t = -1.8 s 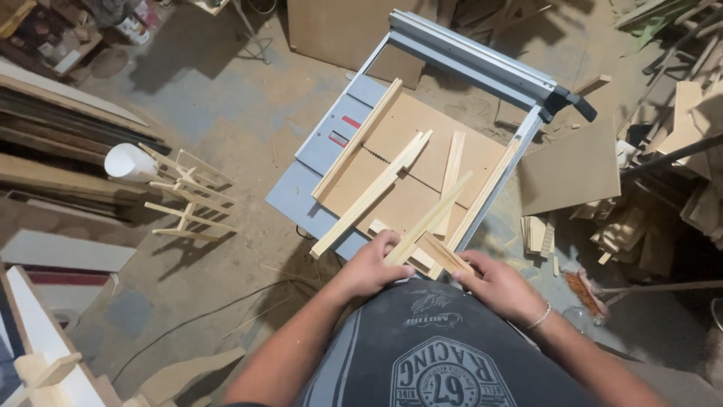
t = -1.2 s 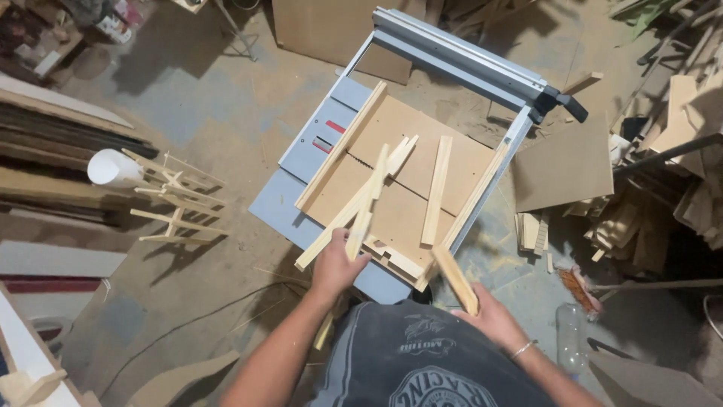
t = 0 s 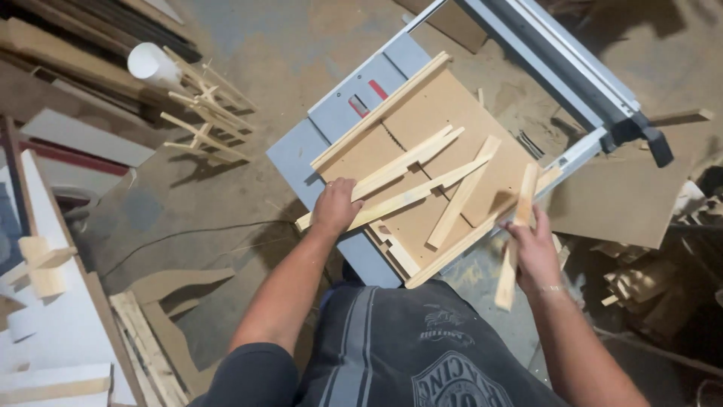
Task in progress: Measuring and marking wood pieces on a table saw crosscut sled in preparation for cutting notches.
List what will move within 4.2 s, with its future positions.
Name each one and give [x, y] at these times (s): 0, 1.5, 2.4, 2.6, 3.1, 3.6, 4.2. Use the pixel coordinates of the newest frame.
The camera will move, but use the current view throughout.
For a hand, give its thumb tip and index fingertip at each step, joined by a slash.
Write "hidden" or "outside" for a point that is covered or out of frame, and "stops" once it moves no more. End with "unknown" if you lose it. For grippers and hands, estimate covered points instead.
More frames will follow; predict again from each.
tapered notched wooden leg: [382, 175] [353, 196] [336, 191] [338, 189] [331, 197] [333, 204] [332, 224]
short wooden slat with reddish grain: [517, 234] [370, 228] [422, 195] [422, 189] [408, 192] stops
short plain wooden slat: [464, 193] [464, 193] [464, 193] [464, 193] [461, 190] [410, 232] [418, 250]
left hand: [363, 205]/[354, 186] [349, 217]/[352, 190] [321, 226]/[319, 196] [319, 236]/[317, 203] [315, 239]/[314, 210] [322, 236]/[322, 204] [325, 252]/[325, 216]
right hand: [510, 226]/[534, 206] [413, 278]/[428, 235] [412, 207]/[453, 198] [441, 196]/[452, 186] [439, 186]/[459, 188] [411, 282]/[421, 241] [422, 297]/[425, 252]

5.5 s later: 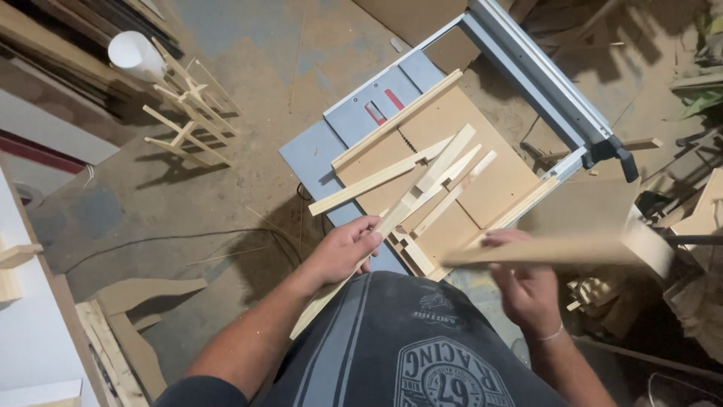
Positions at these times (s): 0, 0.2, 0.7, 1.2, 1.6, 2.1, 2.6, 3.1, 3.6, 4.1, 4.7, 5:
tapered notched wooden leg: [395, 217] [407, 220] [413, 207] [405, 218] [402, 222] [404, 221] [410, 213] [410, 213] [410, 215] [411, 216] [409, 211] [378, 203]
short plain wooden slat: [548, 253] [433, 217] [413, 221] [411, 225] [414, 223] [415, 223] [417, 223] [443, 215] [439, 218] [438, 219] [437, 217] [441, 237]
left hand: [379, 234]/[387, 226] [387, 242]/[388, 232] [416, 235]/[395, 209] [391, 217]/[389, 239] [390, 202]/[395, 226] [390, 202]/[397, 233] [402, 221]/[392, 226] [401, 236]/[395, 230] [402, 234]/[396, 232] [401, 236]/[396, 240] [401, 234]/[395, 230] [383, 211]/[377, 213]
right hand: [489, 262]/[484, 243] [452, 253]/[459, 227] [438, 259]/[446, 225] [431, 259]/[439, 227] [435, 257]/[442, 225] [434, 258]/[442, 225] [434, 256]/[441, 224] [442, 248]/[453, 220] [439, 254]/[450, 228] [440, 248]/[449, 219] [440, 245]/[445, 219] [447, 259]/[451, 234]

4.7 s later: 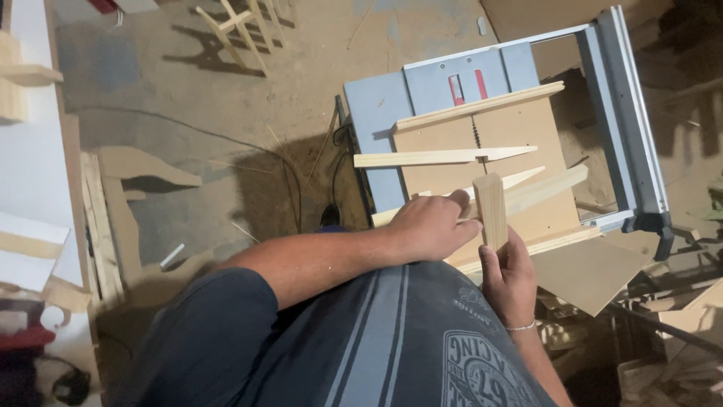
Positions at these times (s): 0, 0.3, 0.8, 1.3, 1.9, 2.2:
tapered notched wooden leg: [491, 205] [452, 182] [414, 200] [470, 175] [464, 166] [459, 165]
tapered notched wooden leg: [443, 157] [443, 157] [443, 157] [443, 157] [463, 154] [457, 155]
short plain wooden slat: [493, 218] [484, 238] [520, 224] [528, 199] stops
left hand: [480, 224]/[461, 216] [457, 192]/[443, 190] [417, 213]/[412, 208] [471, 189]/[462, 172] [446, 165]/[442, 146] [417, 187]/[420, 155]
right hand: [486, 247]/[500, 223] [481, 261]/[494, 239] [513, 218]/[527, 218] [466, 200]/[479, 196] [449, 196]/[465, 198] [450, 187]/[471, 197]

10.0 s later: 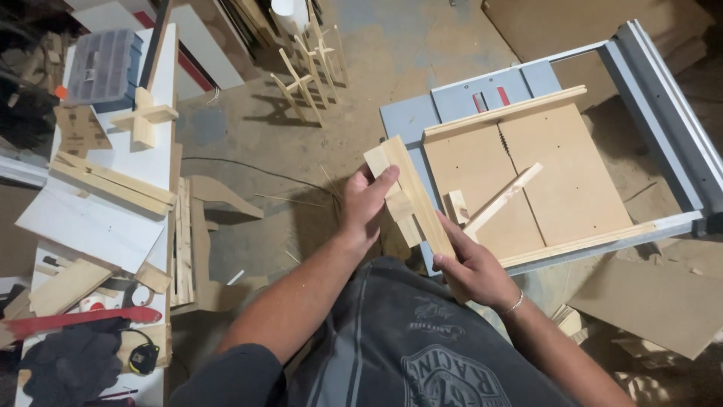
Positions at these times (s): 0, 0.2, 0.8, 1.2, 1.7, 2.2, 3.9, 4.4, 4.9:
short plain wooden slat: [426, 215] [424, 207] [320, 251] [142, 357] outside [78, 322] [229, 251] [253, 240] [254, 236]
small wooden cross: [394, 200] [399, 202] [288, 253] [121, 374] outside [62, 339] [202, 254] [219, 228] [221, 240]
yellow and black tape measure: [142, 357] [142, 357] [142, 357] [142, 357] [139, 352] [169, 254] hidden [331, 324] [330, 321]
left hand: [400, 166]/[391, 163] [399, 167]/[392, 166] [266, 236]/[279, 235] [84, 367]/[91, 365] outside [35, 313]/[45, 301] [201, 229]/[217, 209] [206, 198]/[213, 184] [204, 208]/[210, 201]
right hand: [435, 255]/[434, 208] [435, 255]/[441, 213] [363, 273]/[343, 245] [218, 311]/[219, 296] [128, 370]/[123, 370] [119, 263]/[131, 246] unknown

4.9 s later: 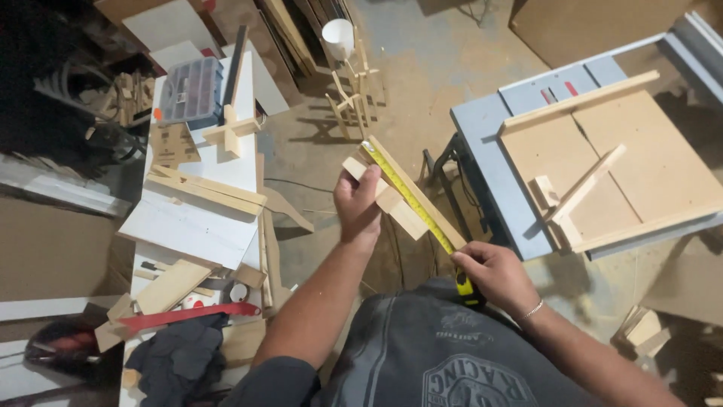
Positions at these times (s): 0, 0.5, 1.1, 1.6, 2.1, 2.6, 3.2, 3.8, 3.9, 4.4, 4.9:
short plain wooden slat: [416, 194] [417, 199] [417, 212] [500, 201] [604, 181] [614, 182] stops
small wooden cross: [386, 199] [381, 204] [384, 218] [400, 256] [403, 249] [430, 237] [425, 239] [424, 238] [425, 238] [441, 242] [463, 240]
yellow and black tape measure: [468, 287] [485, 282] [486, 284] [549, 252] [625, 237] [536, 292] [531, 293] [531, 290] [533, 290] [556, 289] [584, 293]
left hand: [379, 167]/[373, 166] [371, 173]/[364, 171] [372, 187]/[366, 185] [394, 221]/[392, 229] [408, 261]/[400, 264] [433, 248]/[419, 252] [425, 240]/[423, 251] [418, 235]/[419, 248] [419, 235]/[420, 248] [438, 240]/[437, 250] [461, 238]/[460, 248]
right hand: [450, 261]/[452, 268] [464, 254]/[467, 257] [473, 261]/[474, 266] [550, 232]/[549, 240] [647, 219]/[637, 231] [505, 270]/[511, 286] [502, 272]/[512, 282] [503, 273]/[512, 276] [505, 272]/[513, 275] [528, 275]/[536, 275] [554, 276]/[557, 277]

